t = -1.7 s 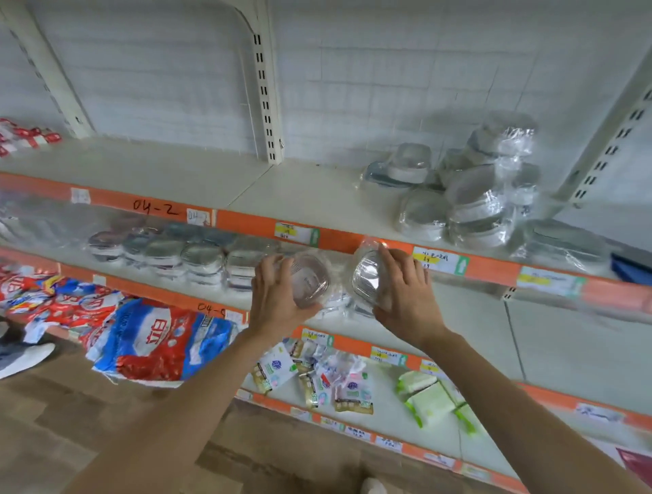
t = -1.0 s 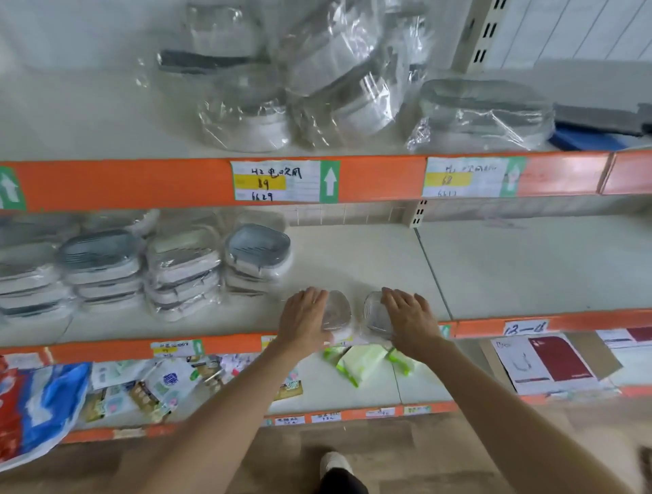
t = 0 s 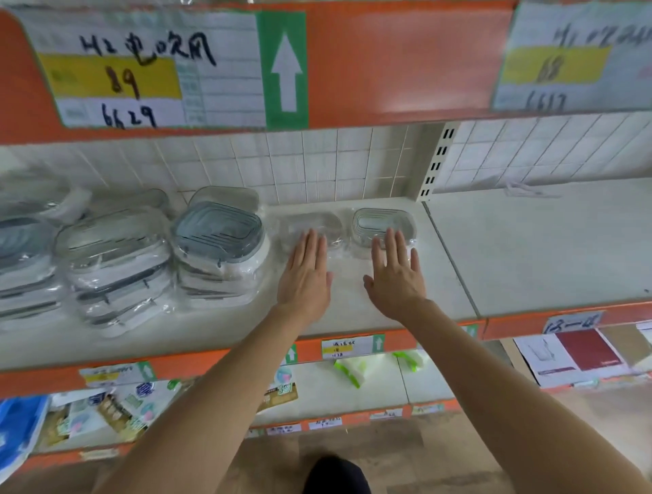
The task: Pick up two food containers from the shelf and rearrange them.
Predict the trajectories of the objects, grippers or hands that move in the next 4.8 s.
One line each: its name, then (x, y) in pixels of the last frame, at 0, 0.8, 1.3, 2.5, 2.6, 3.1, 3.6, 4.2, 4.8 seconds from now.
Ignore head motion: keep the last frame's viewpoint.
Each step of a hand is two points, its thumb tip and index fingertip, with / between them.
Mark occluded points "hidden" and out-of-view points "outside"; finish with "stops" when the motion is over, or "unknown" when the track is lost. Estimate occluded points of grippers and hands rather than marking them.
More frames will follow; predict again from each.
green-lidded wrapped container: outside outside outside outside outside outside (254, 360) (304, 306) (312, 278)
pinkish-lidded wrapped container: outside outside outside (29, 4) outside outside (383, 361) (399, 305) (384, 275)
left hand: (329, 266)/(319, 230) (83, 369)/(130, 328) unknown
right hand: (365, 270)/(378, 233) (319, 371)/(305, 297) unknown

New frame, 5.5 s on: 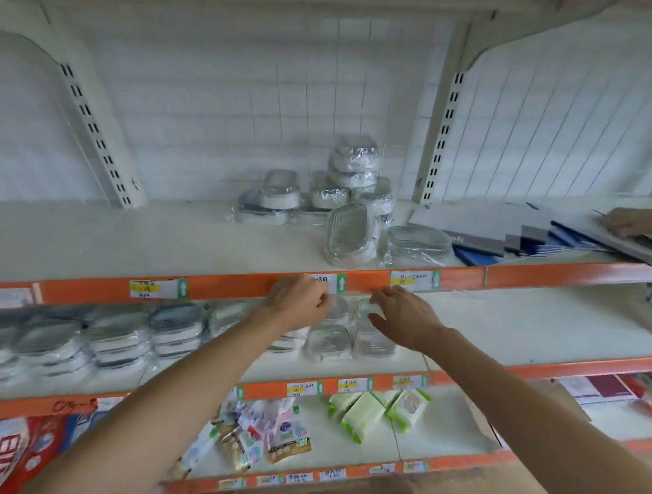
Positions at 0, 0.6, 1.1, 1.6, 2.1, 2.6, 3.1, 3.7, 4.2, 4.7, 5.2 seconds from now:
green-lidded wrapped container: (350, 234) (353, 221) (306, 222) (310, 342) (348, 315) (340, 301) stops
green-lidded wrapped container: (417, 245) (401, 234) (362, 227) (358, 351) (382, 319) (374, 305) stops
blue-lidded wrapped container: (352, 175) (352, 175) (352, 175) (352, 175) (352, 175) (352, 175) (352, 175) (352, 175) (352, 175) (350, 163) (336, 145)
pinkish-lidded wrapped container: (356, 154) (356, 154) (356, 154) (356, 154) (356, 154) (356, 154) (356, 154) (356, 154) (354, 149) (372, 143) (374, 130)
left hand: (327, 290)/(315, 301) (368, 250)/(334, 210) (317, 258)/(279, 198) (302, 386)/(297, 319) (348, 330)/(336, 307) (337, 317)/(335, 297) (332, 346)/(333, 345) (332, 277)/(332, 278) (325, 185)/(320, 178) (351, 163)/(333, 148) (347, 156)/(334, 138)
right hand: (367, 309)/(371, 295) (389, 253)/(405, 216) (356, 258)/(374, 205) (367, 389)/(370, 332) (380, 335)/(391, 310) (368, 312)/(370, 299) (363, 346)/(364, 334) (374, 300)/(371, 290) (355, 170)/(358, 152) (363, 151)/(379, 131) (366, 143)/(383, 119)

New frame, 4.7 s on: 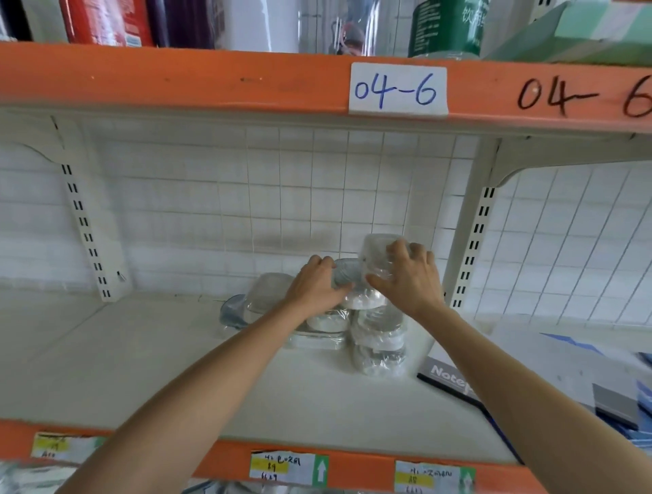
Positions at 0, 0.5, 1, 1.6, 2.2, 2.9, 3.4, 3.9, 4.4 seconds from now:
blue-lidded wrapped container: (354, 282) (335, 264) (130, 367) (134, 354) (45, 477) outside (337, 490) (328, 487) outside
pinkish-lidded wrapped container: (383, 257) (385, 245) (210, 347) (203, 359) (164, 470) outside (385, 488) (384, 489) outside
left hand: (354, 284)/(335, 262) (348, 278)/(335, 254) (137, 390)/(132, 358) (165, 360)/(94, 341) outside/(23, 425) outside outside/(326, 474) outside/(326, 476) outside
right hand: (368, 274)/(390, 250) (371, 267)/(394, 239) (213, 380)/(217, 333) (187, 379)/(223, 338) outside/(181, 422) outside outside/(399, 479) outside/(390, 477) outside

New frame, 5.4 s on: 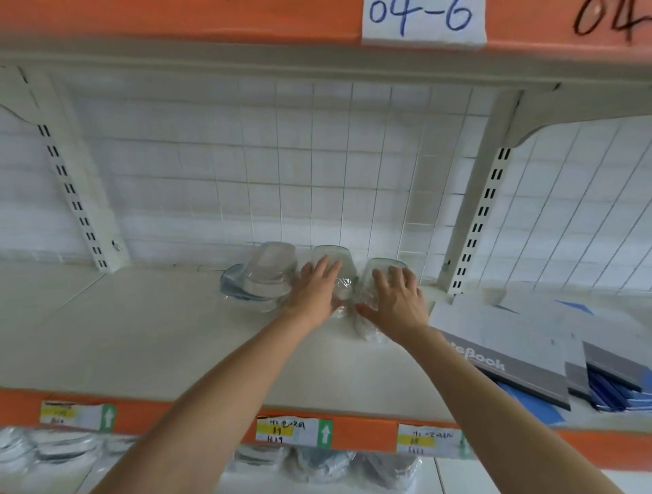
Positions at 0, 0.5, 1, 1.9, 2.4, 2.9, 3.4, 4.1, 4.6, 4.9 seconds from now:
green-lidded wrapped container: (335, 270) (318, 312) (186, 367) outside outside (343, 386) (342, 378) (317, 437) stops
green-lidded wrapped container: (384, 280) (383, 294) (292, 347) (262, 399) outside (389, 385) (382, 380) (375, 436) stops
green-lidded wrapped container: (373, 326) (373, 326) (373, 326) (373, 326) (373, 326) (373, 326) (373, 326) (373, 326) (373, 326) (384, 305)
left hand: (341, 300)/(337, 258) (313, 354)/(314, 303) (185, 395)/(173, 359) outside/(168, 451) outside/(255, 486) (349, 402)/(331, 375) (340, 397)/(331, 386) outside (317, 334)/(316, 302) (329, 319)/(323, 285)
right hand: (355, 303)/(375, 268) (360, 321)/(373, 294) (280, 381)/(296, 341) (267, 466)/(278, 381) outside (377, 409)/(398, 387) (366, 400)/(373, 385) outside (359, 371)/(359, 356) (367, 335)/(381, 305)

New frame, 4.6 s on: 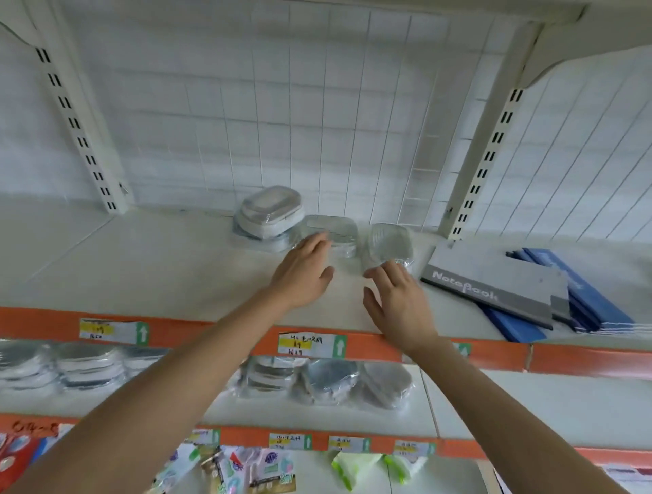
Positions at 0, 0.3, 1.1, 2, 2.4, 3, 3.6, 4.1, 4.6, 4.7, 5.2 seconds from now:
green-lidded wrapped container: (330, 234) (339, 236) (277, 272) (299, 377) (326, 405) (348, 348) (333, 360) stops
green-lidded wrapped container: (389, 245) (391, 244) (352, 267) (376, 390) (392, 418) (386, 357) (399, 362) stops
blue-lidded wrapped container: (260, 235) (260, 235) (260, 235) (260, 235) (260, 235) (260, 235) (260, 235) (260, 235) (260, 235) (260, 235) (241, 226)
pinkish-lidded wrapped container: (270, 211) (270, 211) (270, 211) (270, 211) (270, 211) (270, 211) (270, 211) (270, 211) (224, 223) (226, 221) (305, 241)
left hand: (330, 265)/(328, 237) (339, 255)/(333, 225) (284, 291)/(264, 263) (278, 421)/(289, 351) (330, 431)/(320, 390) (357, 355)/(339, 330) (324, 404)/(322, 384) (229, 402)/(223, 402) (184, 259)/(175, 244) (191, 239)/(182, 227) (264, 232)/(244, 214)
right hand: (370, 294)/(370, 281) (375, 268)/(388, 243) (326, 275)/(363, 248) (370, 437)/(391, 368) (393, 450)/(404, 400) (376, 367)/(395, 345) (353, 406)/(361, 386) (282, 420)/(287, 399) (207, 241)/(235, 209) (198, 231)/(236, 193) (285, 242)/(309, 226)

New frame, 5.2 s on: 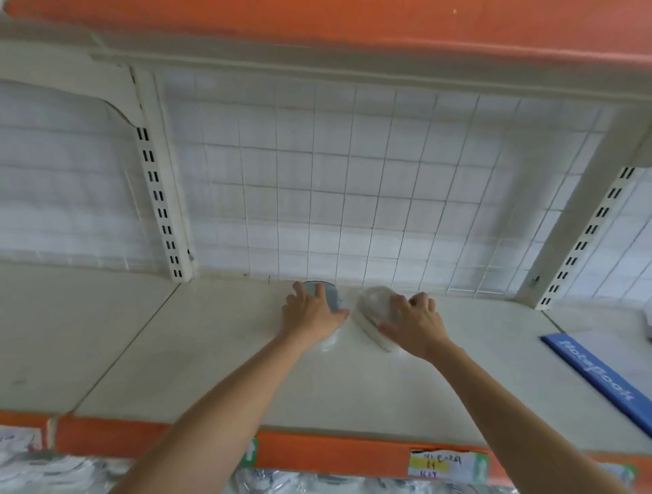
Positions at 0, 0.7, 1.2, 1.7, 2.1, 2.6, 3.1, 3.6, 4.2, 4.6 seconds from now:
blue-lidded wrapped container: (321, 303) (100, 389) outside (117, 466) (158, 409) (145, 415) (145, 415) (145, 415) hidden hidden
pinkish-lidded wrapped container: (380, 314) (253, 368) outside (202, 470) (207, 406) (210, 423) (210, 423) (210, 423) hidden hidden
left hand: (347, 310)/(320, 288) (117, 432)/(65, 346) outside (123, 490)/(88, 454) (159, 419)/(140, 397) outside/(126, 479) outside outside outside outside
right hand: (374, 323)/(393, 302) (225, 435)/(269, 370) outside outside/(210, 457) (203, 423)/(217, 393) outside/(169, 472) outside outside outside outside

